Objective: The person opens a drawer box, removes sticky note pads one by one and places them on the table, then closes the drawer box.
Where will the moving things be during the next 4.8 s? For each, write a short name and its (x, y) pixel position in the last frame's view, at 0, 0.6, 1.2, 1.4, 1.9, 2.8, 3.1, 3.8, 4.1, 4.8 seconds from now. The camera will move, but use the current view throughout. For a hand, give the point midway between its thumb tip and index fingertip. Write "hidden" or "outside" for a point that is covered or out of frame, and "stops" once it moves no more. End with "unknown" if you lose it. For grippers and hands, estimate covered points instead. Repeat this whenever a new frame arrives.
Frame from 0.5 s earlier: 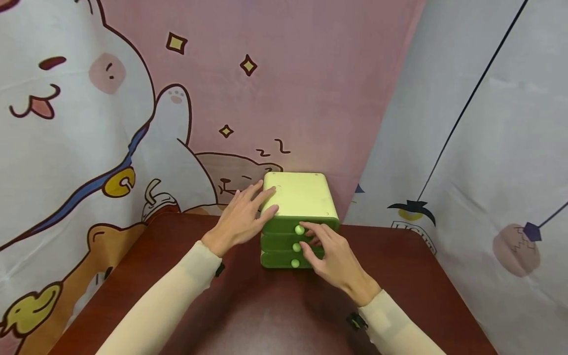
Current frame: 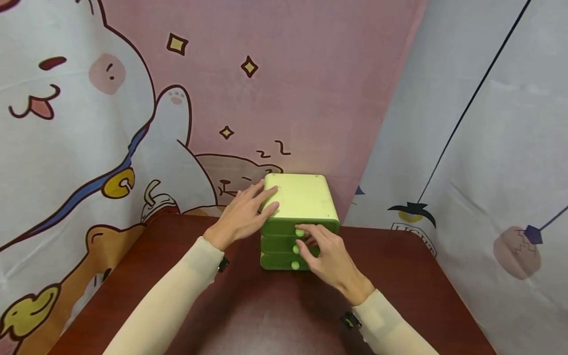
green plastic drawer with round knob: (300, 228) (300, 228) (299, 229) (300, 229) (300, 231) (300, 233) (301, 234) (301, 236) stops
right hand: (303, 236) (303, 236) (302, 236) (303, 237) (303, 238) (304, 244) (304, 245) (305, 250) (305, 252) (304, 257)

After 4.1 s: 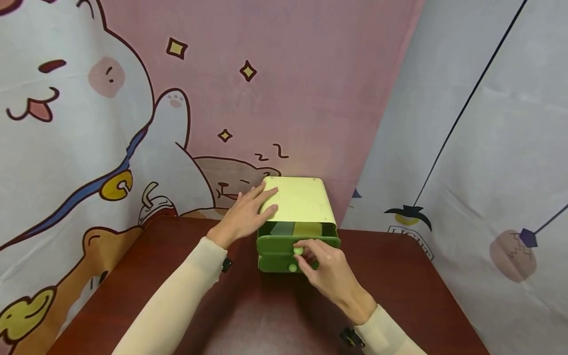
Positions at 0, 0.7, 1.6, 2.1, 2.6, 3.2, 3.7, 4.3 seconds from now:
green plastic drawer with round knob: (298, 240) (299, 243) (299, 246) (298, 247) (300, 251) (300, 254) (300, 257) (301, 259)
right hand: (303, 254) (302, 259) (303, 269) (302, 271) (304, 277) (303, 285) (303, 290) (304, 296)

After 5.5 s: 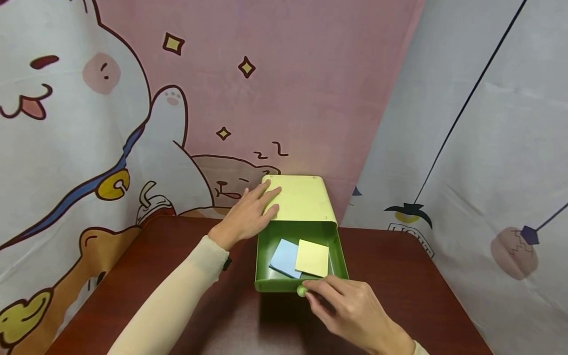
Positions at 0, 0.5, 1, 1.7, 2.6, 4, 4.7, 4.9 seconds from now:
right hand: (312, 293) (315, 278) (318, 257) (309, 246) (302, 256) stops

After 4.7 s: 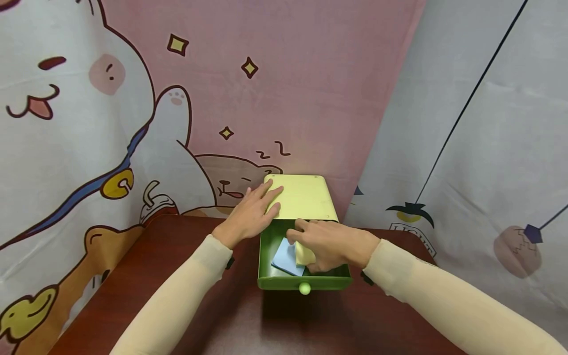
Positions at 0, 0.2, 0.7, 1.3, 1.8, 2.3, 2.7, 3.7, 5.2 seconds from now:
yellow sticky note pad: (308, 253) (307, 251) (305, 246) (306, 238) (317, 228) (332, 220) (343, 217) (364, 227) (369, 247)
right hand: (307, 258) (306, 258) (302, 251) (303, 243) (314, 231) (329, 220) (342, 216) (364, 226) (371, 251)

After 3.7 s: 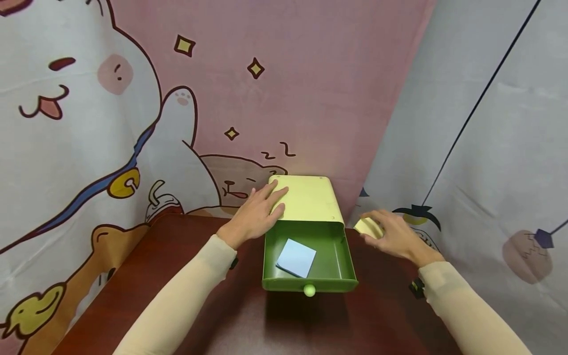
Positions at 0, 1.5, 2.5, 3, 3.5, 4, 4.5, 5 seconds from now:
yellow sticky note pad: (369, 229) (374, 250) stops
right hand: (369, 228) (376, 253) (377, 251) (381, 253) (377, 252) (369, 247) (367, 238) (364, 232)

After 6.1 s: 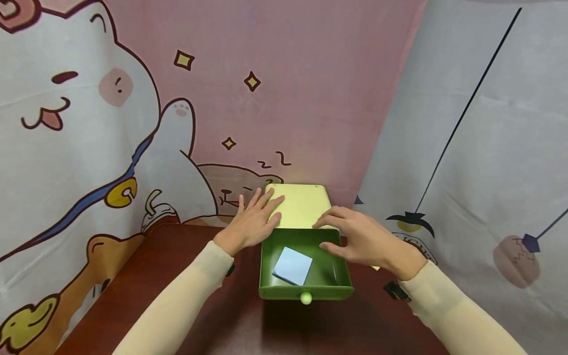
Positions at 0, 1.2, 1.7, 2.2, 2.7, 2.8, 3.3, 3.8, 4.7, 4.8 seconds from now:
blue sticky note pad: (292, 266) (292, 266) (292, 266) (292, 266) (296, 266) (296, 265) (297, 263) (297, 258) (314, 243) (317, 242)
right hand: (325, 239) (297, 268) (298, 273) (299, 272) (302, 268) (302, 268) (300, 269) (298, 263) (314, 246) (317, 244)

